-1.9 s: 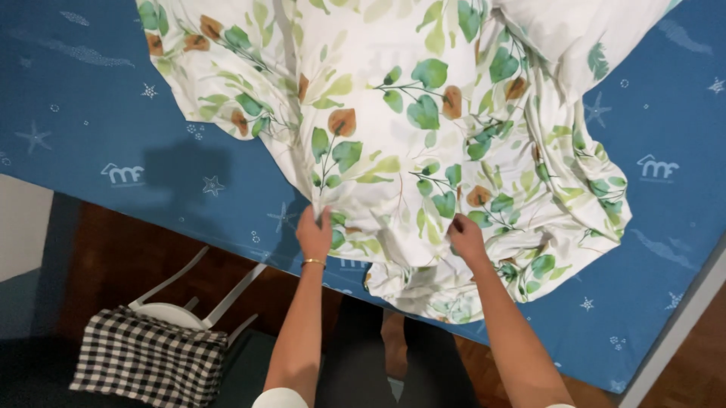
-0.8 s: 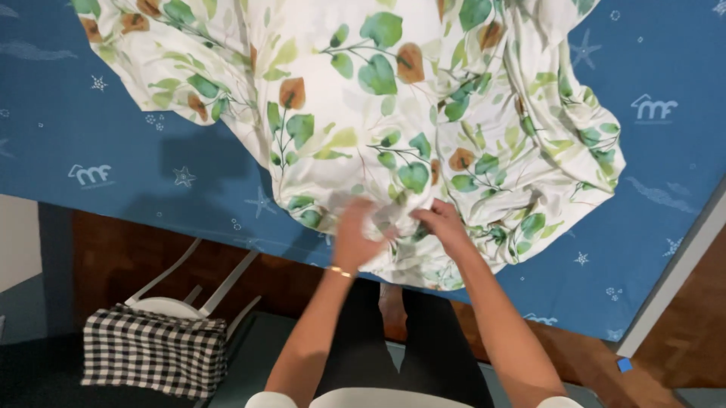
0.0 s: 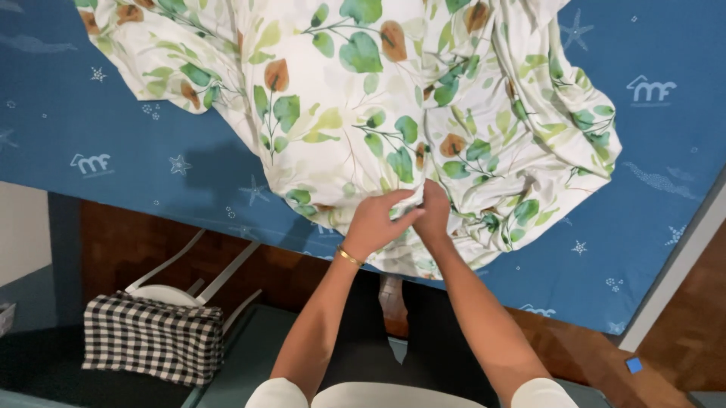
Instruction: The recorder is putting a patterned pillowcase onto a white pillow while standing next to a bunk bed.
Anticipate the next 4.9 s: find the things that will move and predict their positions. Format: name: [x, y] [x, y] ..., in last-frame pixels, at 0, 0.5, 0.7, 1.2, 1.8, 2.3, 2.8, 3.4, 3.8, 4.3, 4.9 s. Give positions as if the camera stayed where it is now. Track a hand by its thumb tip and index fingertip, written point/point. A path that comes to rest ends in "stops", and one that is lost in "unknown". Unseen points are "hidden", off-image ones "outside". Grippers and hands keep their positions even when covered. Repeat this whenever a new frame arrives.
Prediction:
pillow in leaf-patterned pillowcase: [335, 68] [331, 80] [333, 85] [349, 77] [360, 82] [351, 41] [360, 60] [372, 95] [368, 90] [372, 82] [371, 47]
left hand: [420, 213]/[412, 197] [394, 238]/[402, 224] [389, 253]/[395, 243] [325, 197]/[303, 196] [299, 228]/[293, 236] outside outside [387, 31]/outside [384, 23]/outside [392, 18]/outside outside
right hand: [412, 196]/[414, 180] [424, 250]/[424, 239] [429, 256]/[430, 247] [432, 179]/[437, 169] [458, 189]/[464, 189] outside [386, 3]/outside [397, 36]/outside [402, 3]/outside outside outside

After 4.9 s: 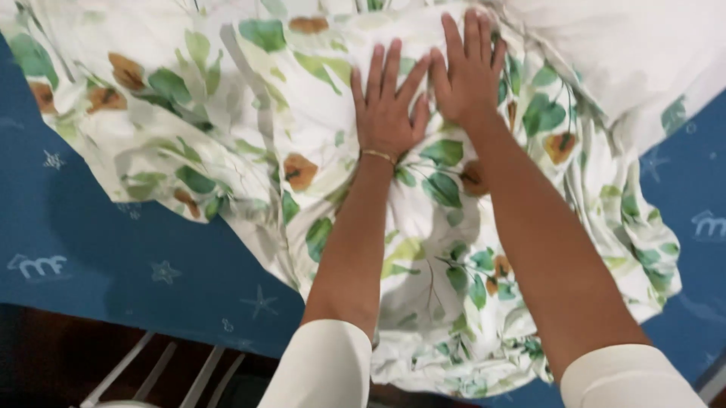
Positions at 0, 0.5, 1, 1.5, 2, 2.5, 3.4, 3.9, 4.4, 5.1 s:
pillow in leaf-patterned pillowcase: [397, 164] [394, 161] [379, 172] [383, 172] [392, 188] [387, 205] [399, 176] [401, 189] [383, 197] [384, 209]
left hand: [424, 97]/[426, 56] [416, 197]/[416, 166] [321, 276]/[294, 253] [301, 289]/[298, 292] [392, 263]/[397, 236] [274, 286]/[252, 268] [330, 130]/[303, 100] [382, 171]/[376, 139] [377, 267]/[382, 244] [394, 324]/[395, 306]
right hand: [437, 55]/[451, 13] [422, 196]/[446, 159] [460, 239]/[478, 212] [471, 261]/[478, 257] [387, 261]/[394, 231] [452, 258]/[465, 235] [414, 127]/[435, 87] [434, 137]/[444, 104] [393, 262]/[399, 233] [396, 321]/[400, 293]

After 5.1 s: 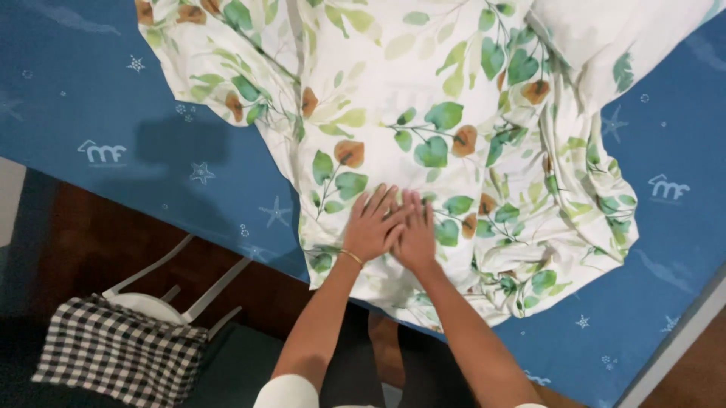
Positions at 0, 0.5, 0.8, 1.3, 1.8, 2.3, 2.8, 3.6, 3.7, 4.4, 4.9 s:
pillow in leaf-patterned pillowcase: [397, 125] [392, 108] [392, 127] [404, 127] [401, 126] [403, 125] [409, 113] [410, 118] stops
left hand: [395, 224]/[398, 207] [294, 228]/[279, 216] [327, 223]/[305, 211] [310, 217]/[311, 211] [325, 231]/[309, 215] [302, 218]/[311, 209] [295, 208]/[312, 189] [328, 208]/[337, 200] [319, 208]/[330, 193] [312, 212]/[310, 210] [330, 204]/[337, 196]
right hand: [397, 220]/[404, 193] [470, 231]/[482, 218] [462, 225]/[474, 224] [490, 217]/[489, 226] [455, 247]/[465, 231] [482, 244]/[484, 217] [495, 221]/[488, 199] [473, 209]/[473, 200] [478, 207]/[479, 197] [486, 209]/[506, 207] [449, 216]/[450, 215]

